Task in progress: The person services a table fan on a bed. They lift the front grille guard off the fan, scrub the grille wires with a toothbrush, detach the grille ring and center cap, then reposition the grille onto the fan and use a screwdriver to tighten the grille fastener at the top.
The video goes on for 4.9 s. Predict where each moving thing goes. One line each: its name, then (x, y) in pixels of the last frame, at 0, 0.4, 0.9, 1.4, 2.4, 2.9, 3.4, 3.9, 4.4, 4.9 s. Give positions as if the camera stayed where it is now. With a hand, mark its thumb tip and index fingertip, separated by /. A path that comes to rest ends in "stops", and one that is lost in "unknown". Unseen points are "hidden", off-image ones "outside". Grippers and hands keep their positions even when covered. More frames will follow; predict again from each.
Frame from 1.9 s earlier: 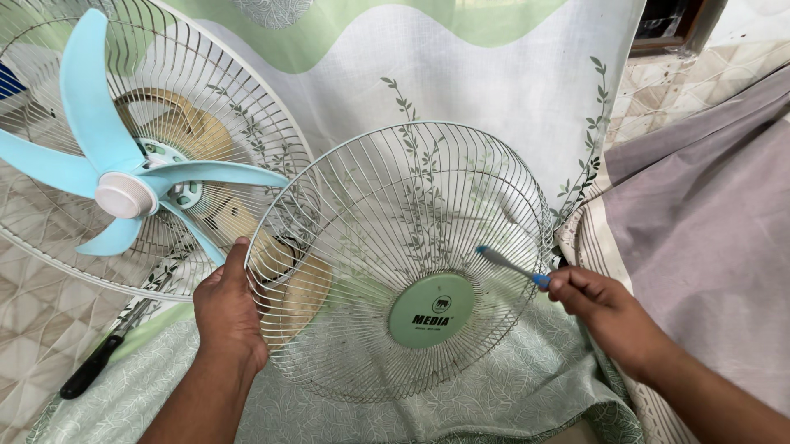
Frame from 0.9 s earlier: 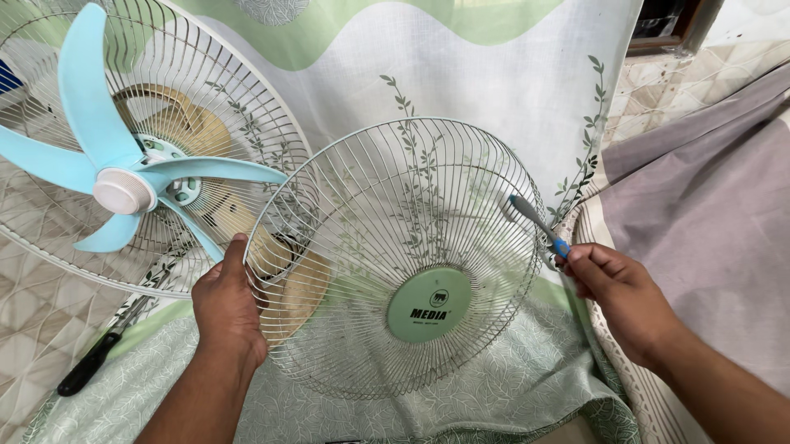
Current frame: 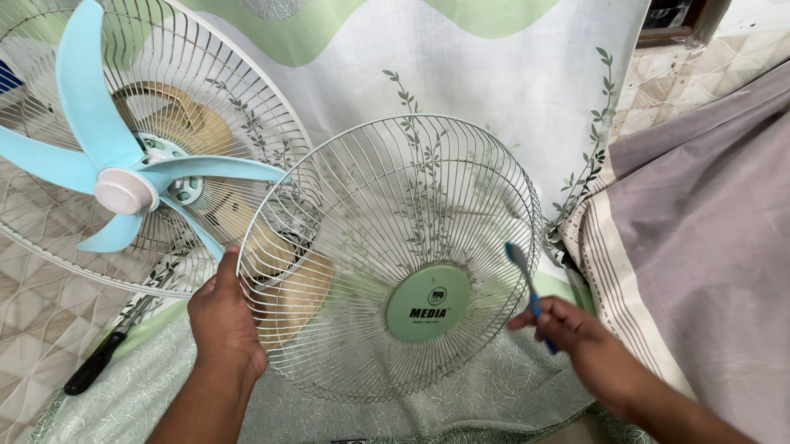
front wire fan grille with green cap: (393, 258) (393, 258) (393, 258) (402, 258) (402, 260) (411, 260) (397, 258) (364, 264) (301, 281) (182, 248)
blue toothbrush: (531, 296) (518, 310) (562, 245) (561, 168) (541, 312) (515, 326) stops
left hand: (232, 249)/(252, 257) (233, 245)/(253, 255) (233, 244)/(251, 255) (241, 241)/(260, 254) (230, 255)/(249, 258) (220, 278)/(252, 293) (213, 313)/(255, 315) (156, 340)/(208, 338) (65, 379)/(128, 370) outside
right hand: (541, 318)/(520, 326) (525, 326)/(511, 339) (567, 270)/(548, 279) (585, 193)/(563, 196) (550, 300)/(540, 285) (536, 285)/(520, 281) (526, 284)/(510, 280) (501, 289)/(485, 280) (461, 295)/(441, 286) (398, 268)/(386, 251)

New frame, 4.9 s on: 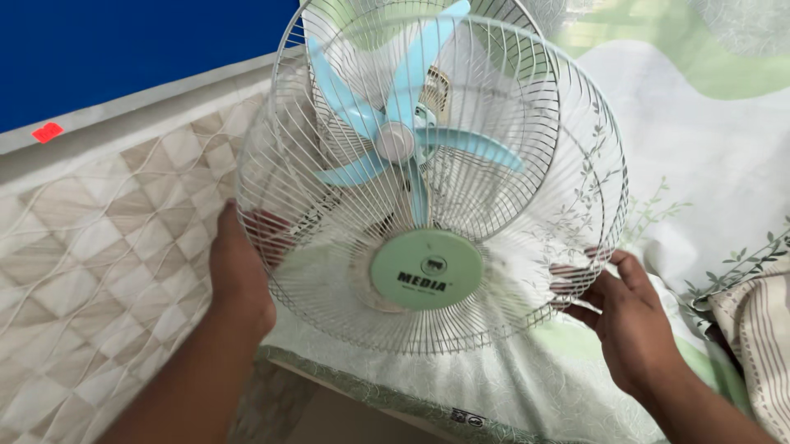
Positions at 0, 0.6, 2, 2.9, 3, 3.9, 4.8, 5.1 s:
front wire fan grille with green cap: (431, 197) (400, 103) (405, 120) (405, 128) (406, 129) (405, 135) stops
left hand: (229, 207)/(264, 216) (190, 84)/(237, 115) (232, 98)/(265, 98) (241, 105)/(278, 100) (243, 107)/(278, 102) (250, 115)/(283, 112) stops
right hand: (597, 274)/(584, 255) (589, 177)/(583, 171) (552, 171)/(562, 163) (543, 182)/(578, 174) (542, 182)/(574, 173) (529, 186)/(552, 178) (532, 193)/(549, 185) (532, 195)/(551, 184)

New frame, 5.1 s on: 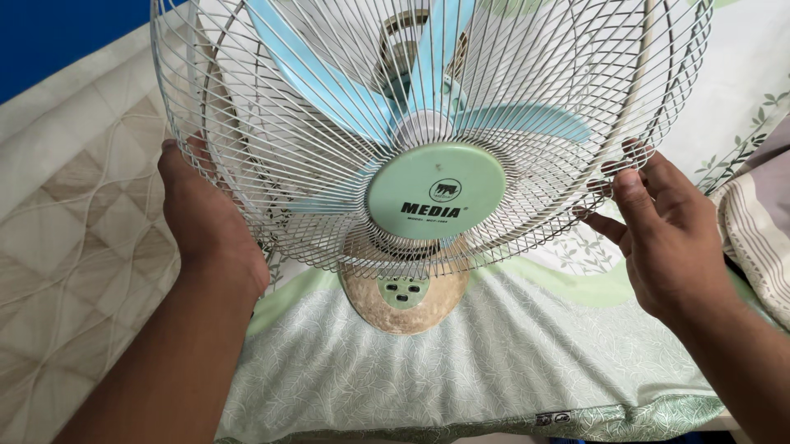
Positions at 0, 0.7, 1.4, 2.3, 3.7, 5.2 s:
front wire fan grille with green cap: (433, 130) (432, 129) (431, 126) (429, 122) (426, 110) (426, 117)
left hand: (166, 147)/(210, 120) (170, 149)/(221, 125) (179, 142)/(222, 122) (197, 152)/(235, 129) (193, 146)/(227, 129) (193, 144)/(230, 133)
right hand: (625, 172)/(618, 149) (619, 172)/(611, 150) (614, 167)/(596, 145) (611, 169)/(598, 149) (614, 148)/(590, 138) (613, 149)/(600, 135)

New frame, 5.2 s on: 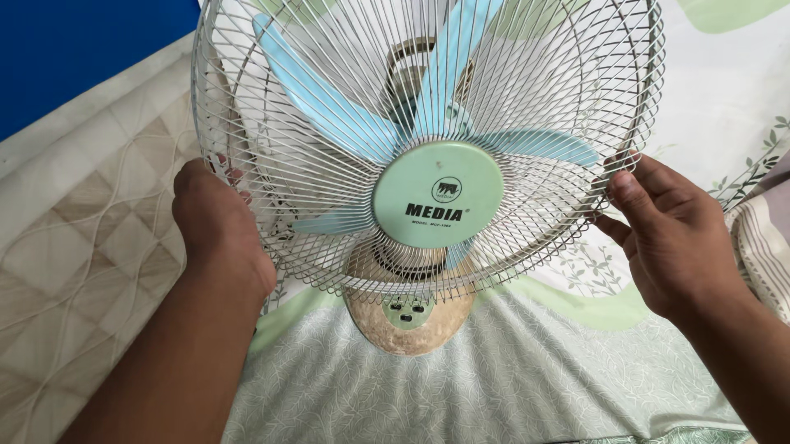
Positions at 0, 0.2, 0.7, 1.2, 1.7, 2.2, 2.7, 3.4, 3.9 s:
front wire fan grille with green cap: (432, 141) (433, 135) (432, 133) (433, 135) (434, 138) (439, 137) (443, 145) (449, 166) (478, 196)
left hand: (201, 166)/(238, 154) (199, 166)/(237, 162) (195, 165)/(218, 156) (185, 169)/(193, 159) (186, 167)/(199, 155) (187, 166)/(199, 151) (188, 167)/(205, 152) (207, 222)/(226, 209) (254, 267)/(274, 261)
right hand: (621, 175)/(608, 159) (626, 170)/(611, 150) (625, 165)/(618, 136) (628, 168)/(618, 135) (628, 174)/(617, 142) (637, 172)/(632, 140) (641, 184)/(637, 157) (641, 211)/(633, 185) (673, 241)/(641, 211)

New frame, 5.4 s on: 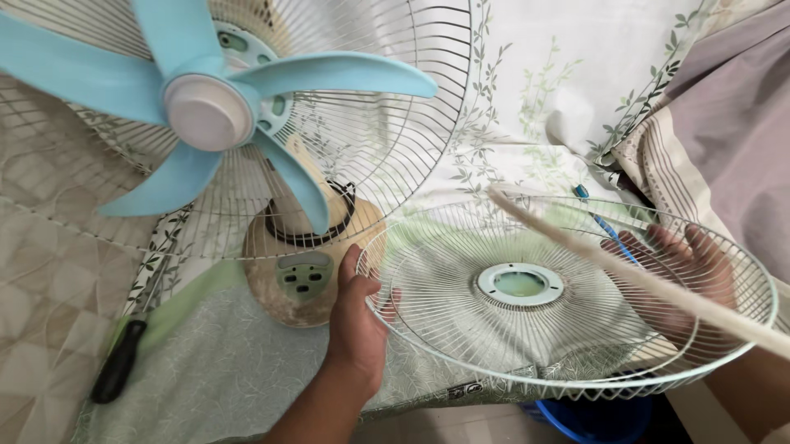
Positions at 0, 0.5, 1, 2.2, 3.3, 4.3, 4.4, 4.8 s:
front wire fan grille with green cap: (555, 291) (516, 285) (507, 272) stops
white plastic grille ring: (679, 265) (643, 294) (630, 299) (559, 228) (509, 333) (529, 304) (534, 304) (538, 294)
left hand: (371, 281)/(362, 246) (380, 275)/(368, 238) (388, 273)/(394, 251) (471, 280)/(473, 263) (432, 374)/(401, 396) (428, 349)/(420, 349) (426, 343)/(425, 336) (396, 312)/(376, 268)
right hand: (689, 232)/(649, 234) (644, 276)/(625, 270) (657, 284)/(634, 281) (724, 251)/(715, 237) (732, 287)/(723, 294) (670, 291)/(671, 307) (665, 294)/(664, 307) (655, 292)/(660, 287)

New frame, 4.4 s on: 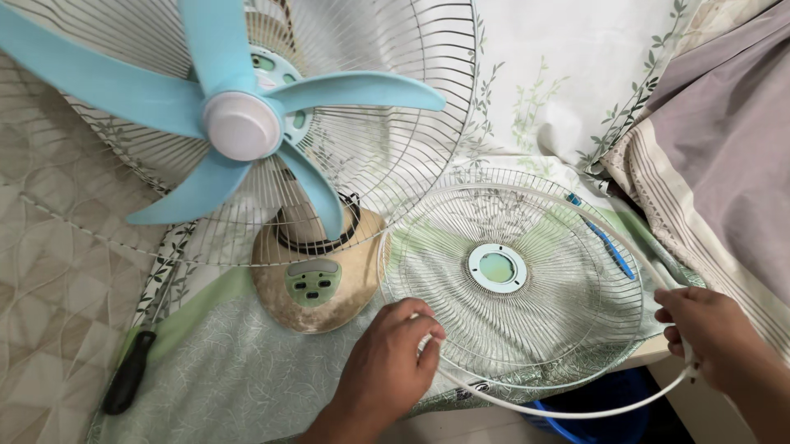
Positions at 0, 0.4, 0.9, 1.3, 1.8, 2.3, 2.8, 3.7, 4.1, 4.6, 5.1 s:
white plastic grille ring: (538, 300) (531, 295) (518, 267) (514, 268) (515, 271) (514, 279) stops
left hand: (436, 342)/(434, 336) (404, 316)/(384, 273) (397, 300)/(387, 289) (395, 294)/(381, 286) (400, 298)/(388, 292) (400, 304)/(388, 297) (408, 315)/(385, 293) (417, 322)/(391, 314) (418, 325)/(399, 315) stops
right hand: (657, 293)/(656, 305) (648, 291)/(652, 286) (641, 270)/(646, 258) (635, 262)/(641, 254) (636, 261)/(643, 255) (631, 274)/(632, 270) (638, 292)/(625, 290) (624, 310)/(622, 298) (623, 311)/(627, 295) (627, 310)/(642, 292) (627, 314)/(650, 295)

